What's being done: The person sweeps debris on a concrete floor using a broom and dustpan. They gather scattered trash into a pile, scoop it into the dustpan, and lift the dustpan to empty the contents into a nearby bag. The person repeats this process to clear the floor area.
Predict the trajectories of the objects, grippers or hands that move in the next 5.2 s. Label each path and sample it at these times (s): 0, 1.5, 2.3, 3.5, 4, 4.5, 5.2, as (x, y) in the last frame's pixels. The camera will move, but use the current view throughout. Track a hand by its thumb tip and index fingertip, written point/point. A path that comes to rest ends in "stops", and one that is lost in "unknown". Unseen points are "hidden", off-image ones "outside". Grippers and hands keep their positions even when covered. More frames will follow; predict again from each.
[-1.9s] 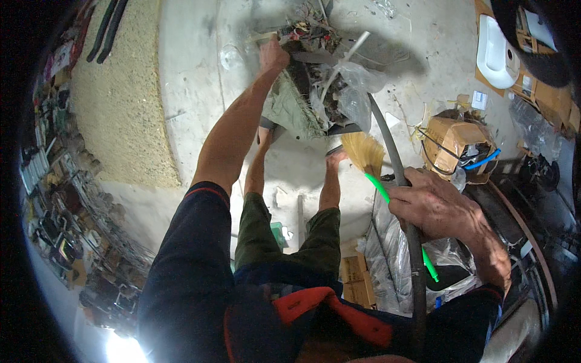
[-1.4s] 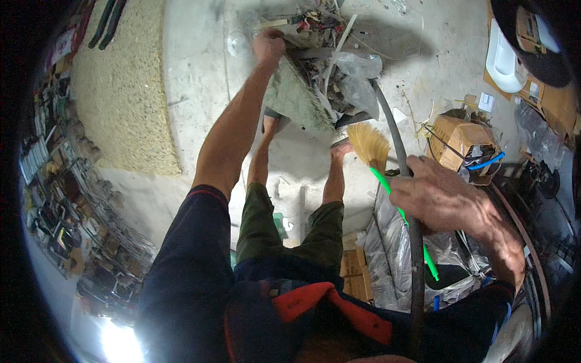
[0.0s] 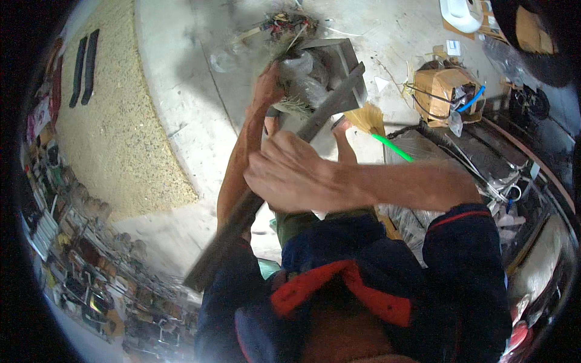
straw broom with green handle: (389, 145) (389, 145) (389, 145) (453, 50) (479, 41) (516, 73) (489, 86)
long-handled metal dustpan: (345, 86) (408, 92) (394, 96) stops
pale green woven sack: (290, 86) (269, 61) (295, 57) (294, 76) (284, 83) (315, 54) (381, 53)
left hand: (284, 84)/(278, 58) (227, 92)/(214, 71) (254, 92)/(240, 69) (270, 109)/(254, 71) (256, 106)/(239, 78) (289, 87)/(268, 53) (347, 73)/(339, 30)
right hand: (266, 187)/(271, 181) (434, 117)/(429, 108) (409, 144)/(407, 141) (416, 49)/(412, 47) (410, 44)/(408, 39) (485, 52)/(480, 48) (423, 65)/(423, 67)

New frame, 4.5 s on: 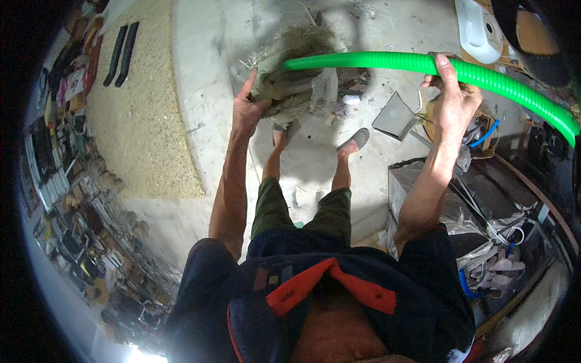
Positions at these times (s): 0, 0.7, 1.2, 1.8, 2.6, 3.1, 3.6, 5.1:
straw broom with green handle: (495, 82) (476, 106) (490, 112) (394, 200) (410, 174) (419, 172) (407, 158) (474, 94)
long-handled metal dustpan: (404, 123) (404, 123) (404, 123) (404, 123) (404, 123) (407, 115) (377, 89) (274, 103)
pale green woven sack: (298, 74) (352, 73) (347, 67) (413, 51) (478, 130) (463, 119) (440, 88) (280, 56)
left hand: (272, 102)/(258, 72) (320, 92)/(313, 53) (326, 72)/(328, 39) (425, 55)/(429, 30) (473, 151)/(477, 134) (460, 129)/(465, 120) (445, 96)/(453, 78) (213, 91)/(203, 82)
right hand: (443, 58)/(442, 56) (391, 82)/(393, 86) (523, 118)/(521, 114) (379, 233)/(378, 237) (408, 184)/(405, 183) (416, 190)/(412, 188) (402, 160)/(397, 163) (453, 122)/(461, 118)

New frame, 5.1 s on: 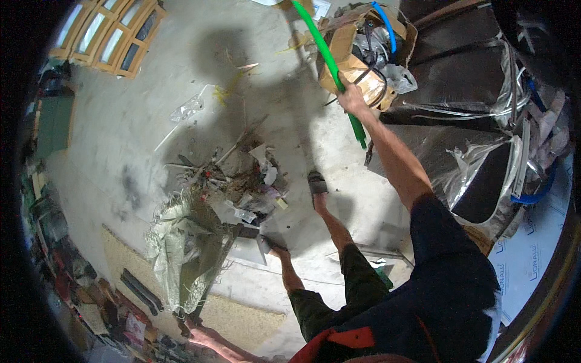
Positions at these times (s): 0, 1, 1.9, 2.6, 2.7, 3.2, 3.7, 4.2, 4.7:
straw broom with green handle: (316, 34) (250, 56) (318, 189) (459, 108) (465, 108) (411, 95) (367, 131) (316, 130) (255, 207)
long-handled metal dustpan: (239, 243) (230, 255) (247, 211) (336, 164) (349, 164) (347, 161) (326, 193) (293, 224) (235, 253)
pale green woven sack: (189, 250) (186, 259) (170, 202) (319, 89) (336, 96) (363, 118) (345, 116) stops
left hand: (189, 321)/(181, 318) (185, 326)/(175, 321) (201, 284)/(184, 270) (362, 169)/(355, 153) (380, 165)/(378, 151) (415, 165)/(418, 156) (383, 215)/(390, 212) (322, 291)/(327, 287) (245, 344)/(243, 344)
right hand: (338, 91)/(339, 74) (287, 95)/(282, 74) (362, 289)/(365, 283) (439, 218)/(443, 211) (443, 213)/(448, 207) (439, 198)/(439, 194) (412, 187)/(418, 186) (347, 184)/(353, 171) (318, 262)/(316, 243)

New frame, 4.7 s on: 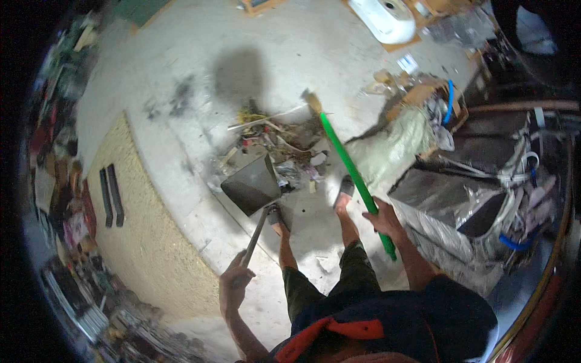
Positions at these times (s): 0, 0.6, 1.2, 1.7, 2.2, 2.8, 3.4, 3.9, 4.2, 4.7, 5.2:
straw broom with green handle: (340, 150) (221, 205) (213, 159) (237, 126) (320, 188) (303, 206) (297, 195) (341, 155) (310, 162) (290, 176) (341, 134)
long-handled metal dustpan: (259, 200) (195, 262) (200, 266) (204, 253) (202, 228) (201, 191) (214, 178) (219, 180) (224, 173) (226, 165) (226, 169)
pile of mixed debris: (277, 150) (277, 150) (277, 150) (277, 150) (277, 150) (273, 158) (250, 156) (254, 152) (250, 153) (235, 153) (243, 150)
left hand: (252, 272)/(253, 271) (201, 314)/(204, 312) (205, 309)/(207, 306) (204, 302)/(204, 297) (188, 263)/(188, 260) (184, 203)/(182, 199) (194, 165)/(193, 163) (193, 171)/(195, 172) (201, 164)/(200, 167) (215, 153)/(213, 153) (204, 162)/(203, 163)
right hand: (365, 216)/(369, 201) (234, 228)/(235, 225) (226, 225)/(221, 200) (221, 157)/(224, 160) (319, 286)/(326, 273) (296, 247)/(299, 249) (310, 267)/(312, 256) (345, 199)/(347, 197) (321, 204)/(323, 199) (318, 226)/(316, 217) (371, 212)/(373, 196)

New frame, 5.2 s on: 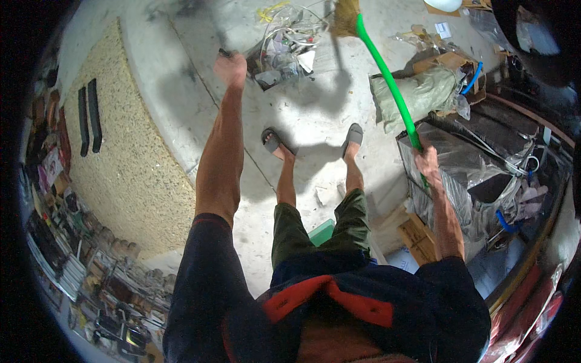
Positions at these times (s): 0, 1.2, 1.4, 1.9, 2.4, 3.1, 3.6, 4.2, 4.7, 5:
straw broom with green handle: (381, 65) (378, 89) (401, 111) (403, 174) (416, 165) (419, 118) (419, 118) (418, 114) (433, 126) (433, 126)
long-handled metal dustpan: (260, 65) (293, 60) (314, 53) (356, 47) (381, 60) (413, 90) (397, 94) (382, 94) (394, 103) (396, 102)
pile of mixed debris: (289, 47) (321, 50) (344, 50) (390, 53) (421, 69) (440, 83) (425, 82) (409, 86) (419, 101) (418, 99)
left hand: (234, 53)/(229, 55) (241, 66)/(240, 62) (252, 55)/(251, 51) (299, 38)/(297, 35) (338, 49)/(331, 50) (397, 117)/(387, 114) (454, 86)/(454, 77) (415, 119)/(410, 117) (452, 92)/(456, 83) (432, 76)/(428, 72)
right hand: (414, 148)/(418, 132) (428, 174)/(432, 159) (453, 199)/(453, 188) (453, 182)/(453, 181) (457, 160)/(457, 159) (352, 126)/(361, 103) (380, 113)/(390, 114) (371, 133)/(374, 124) (389, 135)/(389, 133) (387, 138)/(389, 138)

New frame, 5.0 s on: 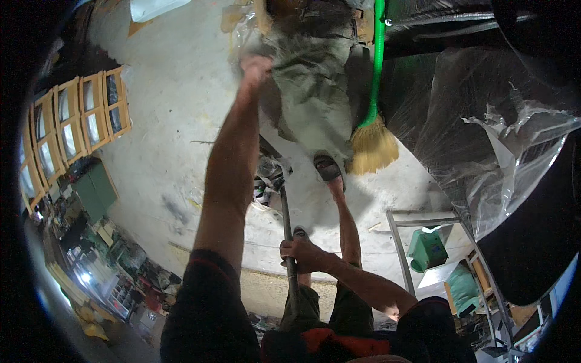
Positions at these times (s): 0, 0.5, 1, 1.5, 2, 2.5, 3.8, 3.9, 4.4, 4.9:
long-handled metal dustpan: (281, 181) (248, 220) (244, 275) (239, 287) (224, 317) (228, 320) (234, 294) (233, 294) (231, 304) (242, 302)
pale green woven sack: (309, 91) (218, 198) (148, 325) (173, 320) (204, 276) (215, 266) (219, 224) (219, 217) (222, 214) (219, 227)
pile of mixed debris: (268, 177) (222, 219) (223, 271) (203, 270) (193, 297) (202, 300) (220, 288) (218, 285) (219, 293) (212, 278)
left hand: (274, 58)/(270, 56) (281, 193)/(258, 156) (159, 350)/(128, 342) (180, 343)/(158, 341) (224, 285)/(200, 287) (244, 256)/(216, 251) (215, 220)/(196, 203) (217, 218)/(197, 200) (219, 214)/(200, 203) (230, 239)/(209, 226)
right hand: (285, 266)/(289, 259) (281, 281)/(280, 277) (273, 290)/(269, 288) (273, 306)/(271, 306) outside outside outside outside outside outside

